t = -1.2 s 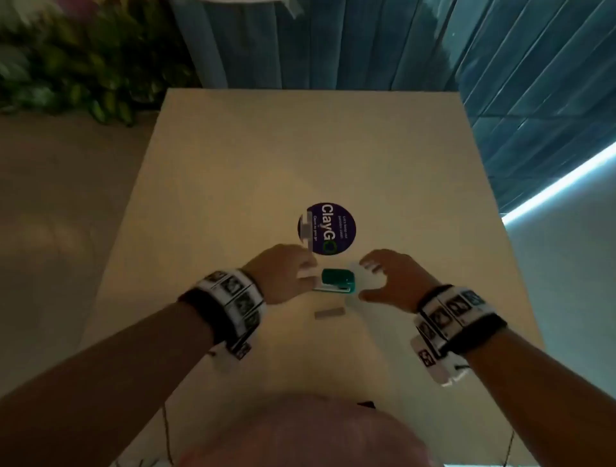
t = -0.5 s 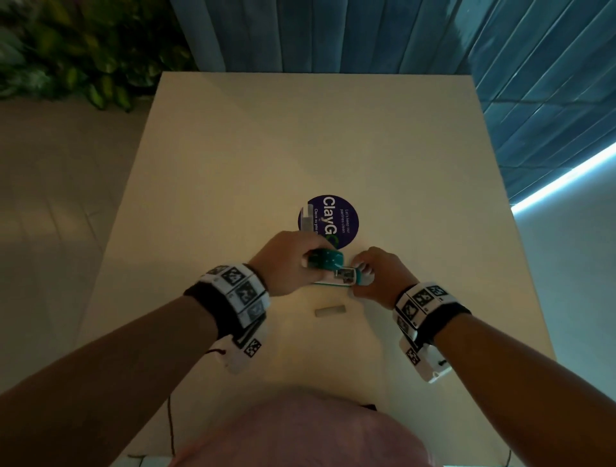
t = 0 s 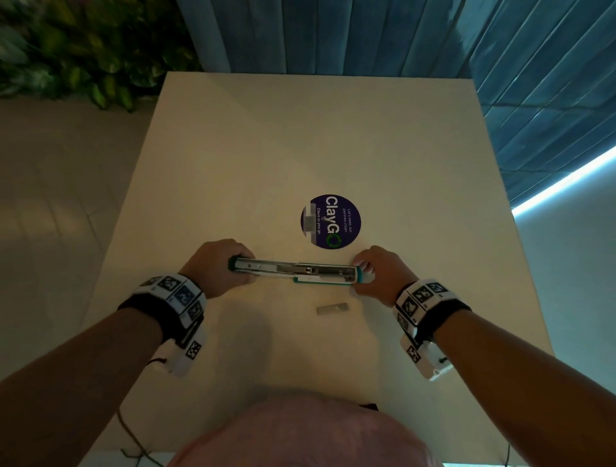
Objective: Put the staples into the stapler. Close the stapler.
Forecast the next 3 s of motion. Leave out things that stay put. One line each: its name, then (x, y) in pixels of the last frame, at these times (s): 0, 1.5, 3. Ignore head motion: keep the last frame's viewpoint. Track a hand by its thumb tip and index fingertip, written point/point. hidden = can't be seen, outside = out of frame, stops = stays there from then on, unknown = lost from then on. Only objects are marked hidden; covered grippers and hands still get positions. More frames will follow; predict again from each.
teal stapler: (313, 272) (305, 272) (341, 272)
left hand: (255, 280)/(254, 264) (257, 281)/(256, 268) (341, 279)/(341, 262)
right hand: (353, 288)/(354, 266) (334, 267)/(330, 268) (344, 286)/(346, 270)

